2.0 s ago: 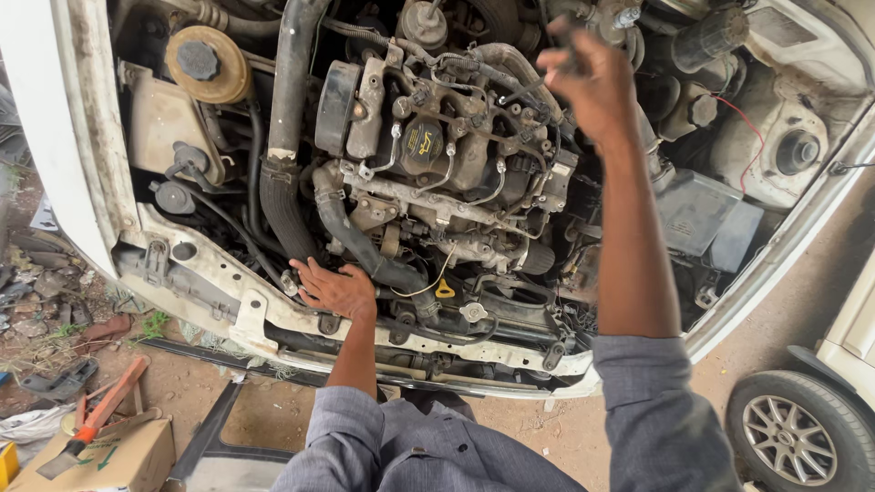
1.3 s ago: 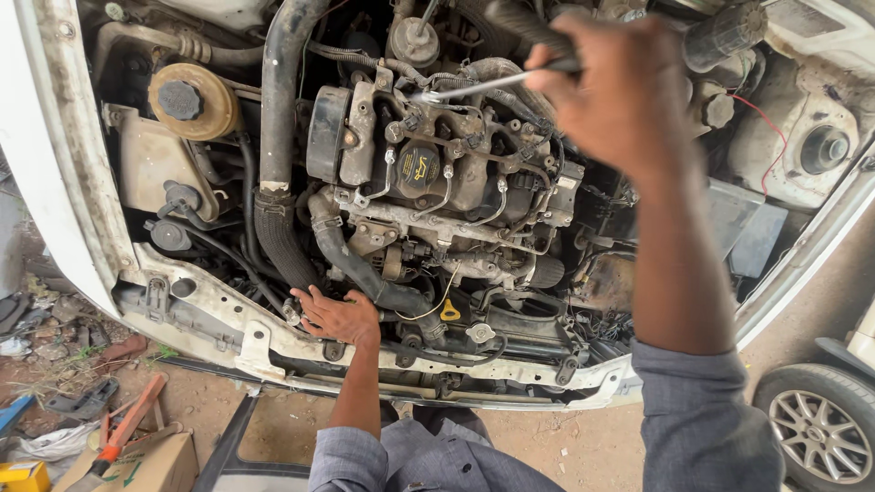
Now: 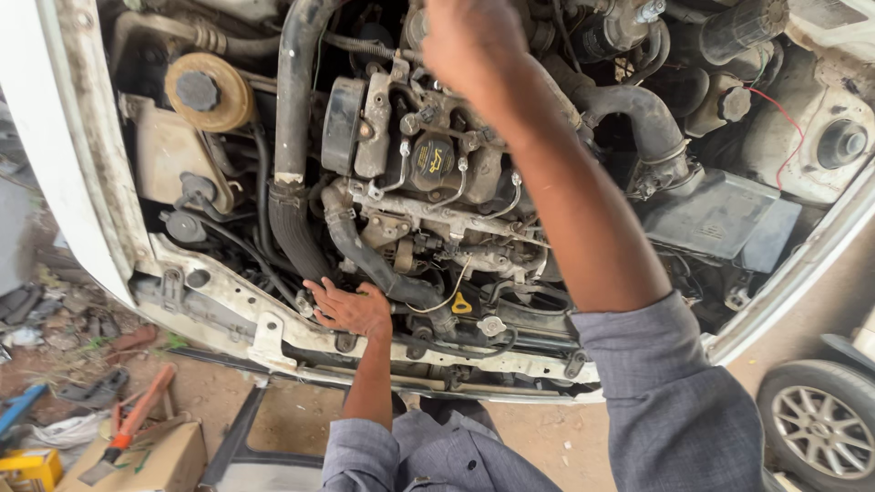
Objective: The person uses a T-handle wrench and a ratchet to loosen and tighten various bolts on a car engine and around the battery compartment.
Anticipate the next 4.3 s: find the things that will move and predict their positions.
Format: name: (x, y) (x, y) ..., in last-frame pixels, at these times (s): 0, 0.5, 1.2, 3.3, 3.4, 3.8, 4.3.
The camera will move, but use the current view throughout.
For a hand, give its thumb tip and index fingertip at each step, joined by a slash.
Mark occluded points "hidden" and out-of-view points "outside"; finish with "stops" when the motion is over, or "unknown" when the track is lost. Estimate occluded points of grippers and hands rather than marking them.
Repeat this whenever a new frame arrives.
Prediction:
T-handle socket wrench: (424, 51) (402, 20) (463, 37) hidden (430, 41) (454, 74) (472, 58)
left hand: (357, 290)/(320, 282) (357, 290)/(324, 279) (400, 171)/(366, 161) (403, 64)/(379, 56) (414, 59)/(387, 44) (473, 106)/(457, 68) (460, 66)/(461, 24)
right hand: (440, 22)/(434, 22) (433, 46)/(424, 24) (461, 35)/(480, 33) unknown

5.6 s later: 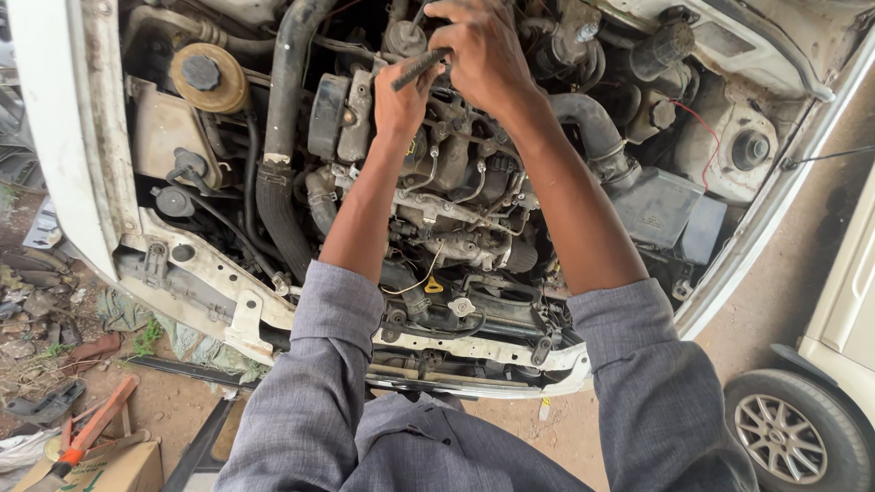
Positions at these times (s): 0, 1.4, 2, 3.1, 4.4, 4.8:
T-handle socket wrench: (424, 66) (442, 39) (453, 64) (426, 40) hidden (555, 77)
left hand: (439, 63)/(435, 58) (448, 42)/(440, 14) (447, 58)/(438, 38) (436, 67)/(438, 54) (394, 299)/(372, 263) (396, 304)/(369, 260)
right hand: (451, 47)/(433, 47) (435, 21)/(455, 24) unknown

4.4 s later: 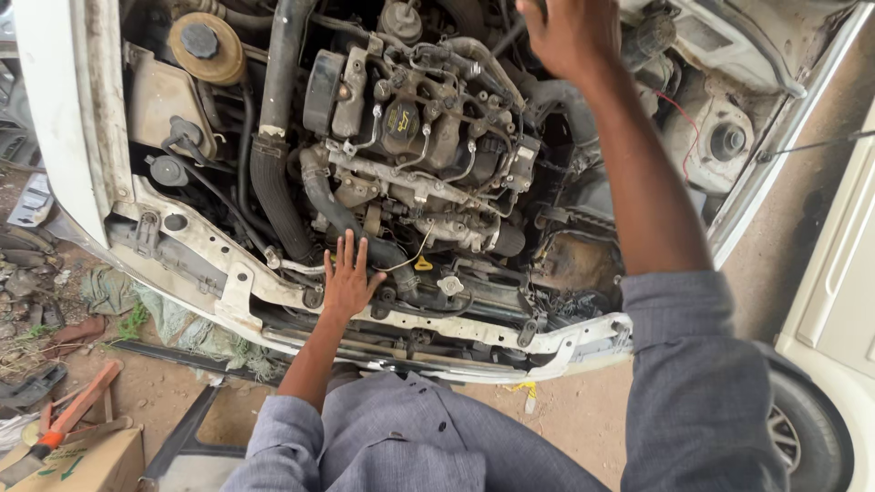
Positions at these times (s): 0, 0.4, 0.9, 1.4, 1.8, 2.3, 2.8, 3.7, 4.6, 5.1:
T-handle socket wrench: hidden (542, 52) (508, 54) (513, 54) (505, 48) (512, 49) (516, 41) (523, 37) (509, 47) (510, 30)
left hand: (383, 274)/(362, 238) (385, 281)/(359, 237) (384, 286)/(355, 239) (382, 287)/(354, 240) (383, 288)/(354, 240) (383, 287)/(354, 241) (384, 284)/(358, 237) (382, 279)/(361, 229) (466, 161)/(457, 117) (513, 44)/(506, 50)

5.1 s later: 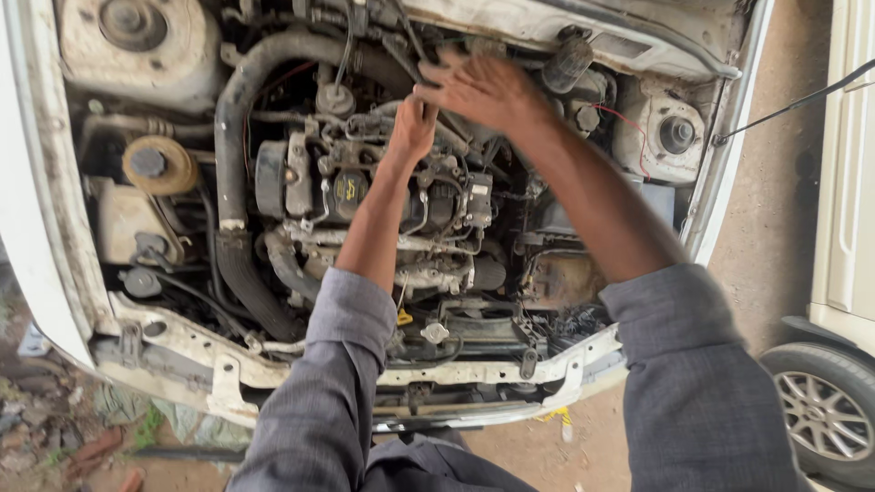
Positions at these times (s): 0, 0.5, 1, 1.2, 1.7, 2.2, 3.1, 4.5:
T-handle socket wrench: (424, 90) (431, 108) (448, 125) (431, 126) (434, 118) (437, 114) (460, 128) (479, 117)
left hand: (435, 99)/(431, 105) (440, 104)/(436, 110) (443, 107)/(441, 110) (430, 103)/(433, 104) (406, 208)/(384, 187) (387, 309)/(358, 287) (392, 319)/(369, 286) (392, 318)/(372, 286)
right hand: (455, 79)/(423, 75) (476, 129)/(428, 83) (483, 147)/(433, 84) (443, 151)/(430, 81) (459, 118)/(452, 95) (472, 92)/(478, 94) (502, 108)/(505, 112) (513, 94)/(519, 100)

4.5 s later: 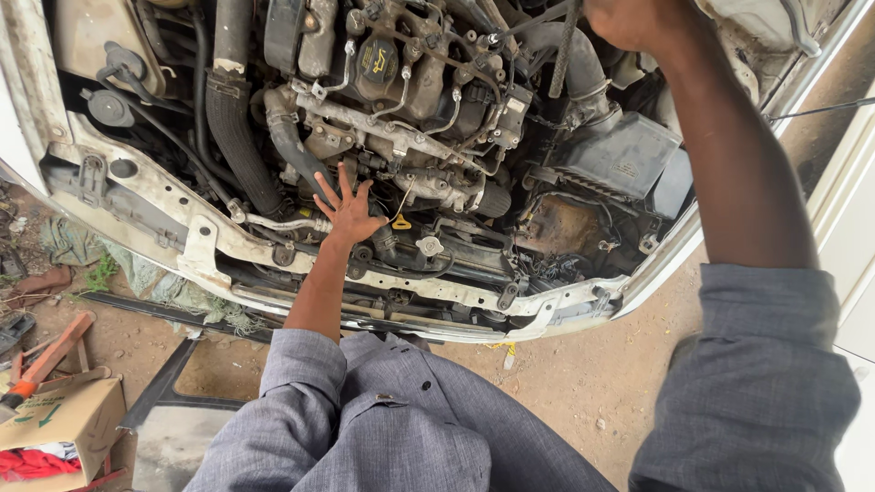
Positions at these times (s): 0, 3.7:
T-handle socket wrench: (550, 18) outside
right hand: outside/(602, 9) outside

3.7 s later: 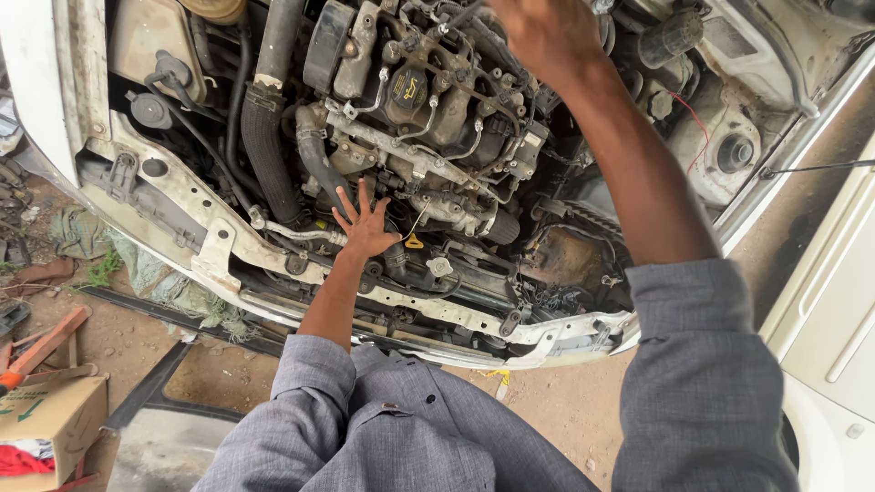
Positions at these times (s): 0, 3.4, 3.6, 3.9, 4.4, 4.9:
T-handle socket wrench: (469, 12) hidden outside outside outside outside

